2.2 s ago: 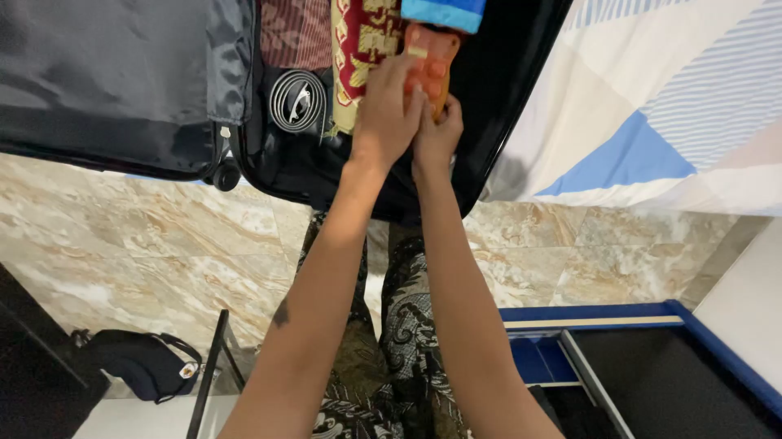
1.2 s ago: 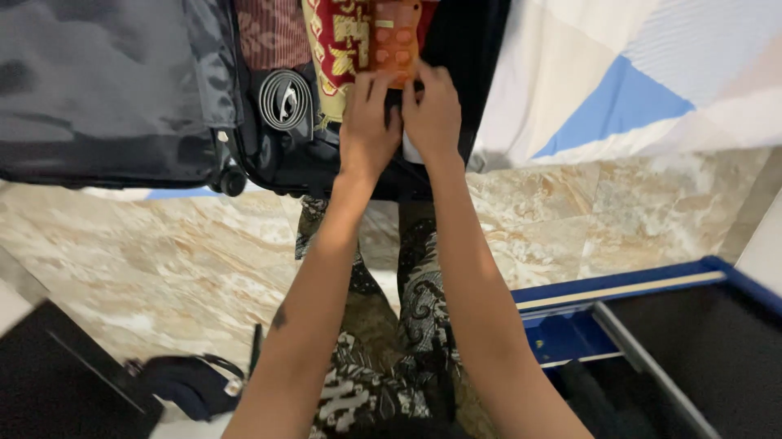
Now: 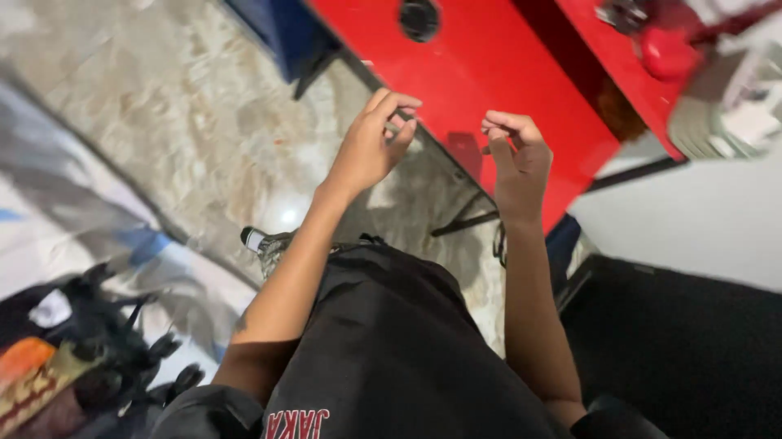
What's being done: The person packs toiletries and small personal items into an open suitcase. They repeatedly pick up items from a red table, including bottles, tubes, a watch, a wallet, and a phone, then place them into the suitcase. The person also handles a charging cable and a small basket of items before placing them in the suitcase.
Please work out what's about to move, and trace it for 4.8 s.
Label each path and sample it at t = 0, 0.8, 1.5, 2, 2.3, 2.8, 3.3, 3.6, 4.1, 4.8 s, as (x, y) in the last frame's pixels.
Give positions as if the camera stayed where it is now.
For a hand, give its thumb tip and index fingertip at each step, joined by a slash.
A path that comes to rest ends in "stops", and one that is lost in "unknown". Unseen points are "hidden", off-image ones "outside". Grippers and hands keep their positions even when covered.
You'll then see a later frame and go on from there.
clear perfume bottle with silver cap: hidden outside outside (530, 5) (515, 7) (509, 8) (458, 36) (357, 91) (190, 262) (27, 350)
purple bottle: hidden outside outside outside outside outside (520, 3) (406, 49) (170, 248) outside
left hand: (412, 126)/(416, 106) (545, 17)/(554, 4) outside outside/(519, 7) outside outside outside/(463, 24) (320, 70)/(358, 75) (158, 270)/(179, 252) (27, 345)/(9, 358)
right hand: (495, 127)/(491, 117) (582, 30)/(611, 5) outside (530, 14)/outside outside outside outside (399, 34)/(385, 38) (174, 275)/(151, 253) outside

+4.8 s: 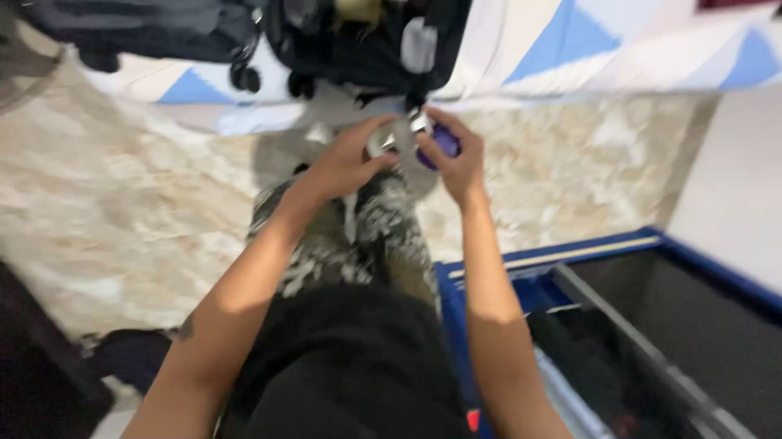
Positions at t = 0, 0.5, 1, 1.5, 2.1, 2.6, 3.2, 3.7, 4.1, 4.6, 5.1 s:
clear perfume bottle with silver cap: (392, 137) (345, 51) (339, 42) (370, 45) (365, 23) (367, 25) (371, 32) (371, 32) (371, 32) (371, 32) hidden
purple bottle: (439, 145) (372, 45) (355, 41) (399, 69) (403, 29) (399, 4) stops
left hand: (397, 160)/(398, 118) (349, 76)/(337, 43) (324, 74)/(325, 26) (355, 56)/(367, 29) (361, 30)/(348, 17) (358, 34)/(349, 24) (380, 68)/(378, 62) (424, 218)/(424, 211) (397, 419)/(400, 415) outside outside
right hand: (420, 133)/(430, 107) (352, 45)/(356, 22) (337, 37)/(348, 29) (387, 53)/(394, 48) (391, 32)/(409, 15) (387, 14)/outside (412, 74)/(426, 44) (458, 265)/(480, 257) outside outside outside

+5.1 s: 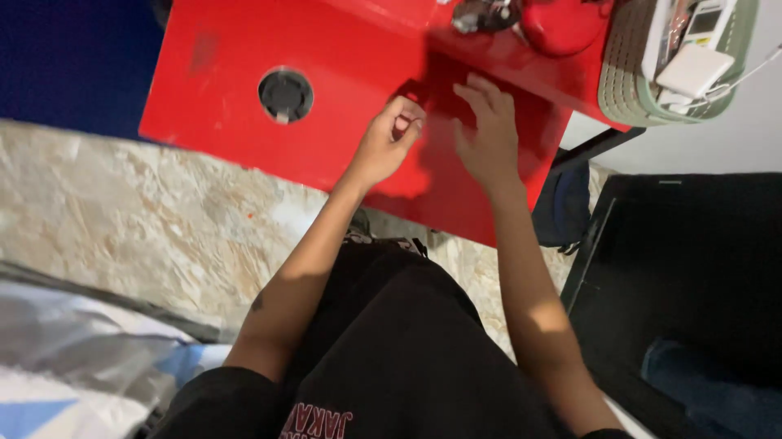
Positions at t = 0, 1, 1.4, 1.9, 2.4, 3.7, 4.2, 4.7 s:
silver wristwatch with dark strap: (477, 17) (469, 66) (479, 91) (488, 148) (510, 115) (490, 120) (458, 109) (465, 117)
left hand: (418, 123)/(419, 117) (450, 71)/(460, 46) (466, 105)/(476, 65) (478, 125)/(475, 104) (481, 114)/(477, 101) (447, 117)/(457, 119) (417, 74)/(427, 74) (464, 116)/(458, 95)
right hand: (458, 124)/(461, 87) (462, 86)/(488, 59) (484, 113)/(490, 89) (496, 127)/(499, 112) (501, 115)/(501, 94) (513, 91)/(506, 74) (496, 104)/(489, 85) (489, 102)/(491, 96)

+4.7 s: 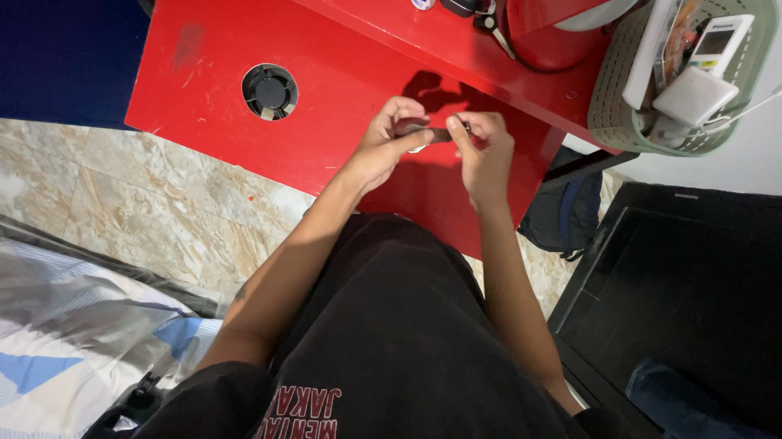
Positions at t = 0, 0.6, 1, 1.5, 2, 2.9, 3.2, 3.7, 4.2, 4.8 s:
silver wristwatch with dark strap: (422, 139) (420, 134) (422, 115) (436, 110) (427, 106) (427, 113) (411, 110) (417, 102) (425, 75) (439, 91)
left hand: (424, 136)/(419, 114) (429, 155)/(437, 128) (445, 140)/(434, 103) (458, 143)/(451, 80) (446, 127)/(439, 74) (444, 150)/(440, 63) (434, 136)/(427, 61) (412, 133)/(432, 60) (421, 98)/(423, 43) (431, 117)/(445, 68)
right hand: (451, 123)/(455, 117) (465, 142)/(464, 129) (469, 120)/(472, 105) (464, 119)/(469, 106) (451, 118)/(461, 115) (462, 112)/(445, 100) (431, 129)/(431, 112) (442, 117)/(437, 109) (435, 113)/(433, 134) (430, 137)/(432, 89)

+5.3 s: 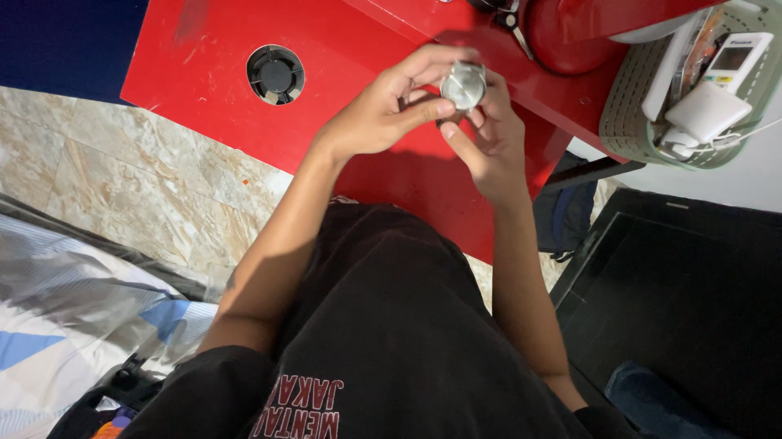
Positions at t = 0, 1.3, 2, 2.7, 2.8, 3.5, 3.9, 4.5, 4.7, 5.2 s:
silver wristwatch with dark strap: (463, 87) (463, 91) (419, 72) (411, 60) (415, 59) (429, 61) (414, 70) (323, 218) (243, 278) outside
black earbud case with strap: hidden hidden outside outside outside (462, 70) (448, 79) (346, 190) (277, 239) outside
left hand: (454, 111)/(472, 54) (457, 114)/(466, 58) (422, 96)/(434, 82) (418, 81)/(429, 69) (427, 77)/(434, 66) (452, 88)/(441, 55) (442, 94)/(433, 76) (352, 219)/(332, 206) (274, 259)/(259, 250) (114, 426)/(126, 417)
right hand: (446, 128)/(455, 101) (467, 99)/(456, 84) (442, 70)/(441, 67) (488, 16)/outside (488, 15)/outside (466, 94)/(487, 68) (457, 99)/(462, 75) (364, 183)/(348, 168) (300, 233)/(281, 205) (123, 424)/(92, 412)

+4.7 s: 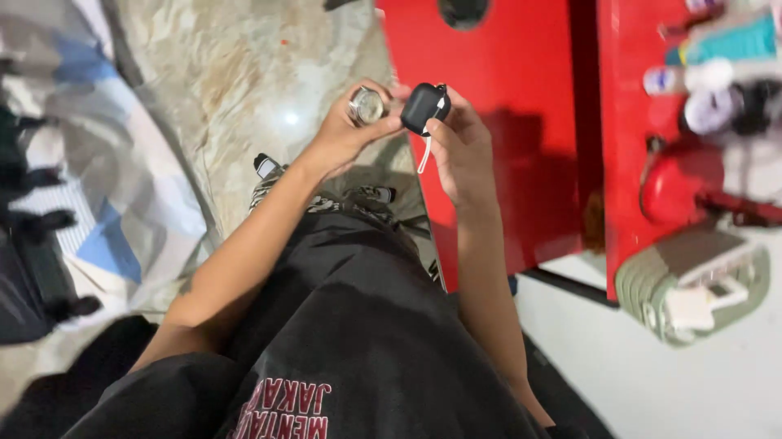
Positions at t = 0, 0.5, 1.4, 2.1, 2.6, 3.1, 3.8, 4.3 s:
silver wristwatch with dark strap: (367, 106) outside outside hidden hidden hidden outside outside
black earbud case with strap: (425, 109) outside outside outside outside outside outside outside
left hand: (397, 120)/(390, 101) (17, 95)/(34, 100) outside outside (19, 158)/(13, 155) outside outside outside
right hand: (430, 124)/(436, 89) (38, 103)/(11, 54) outside outside outside outside outside outside

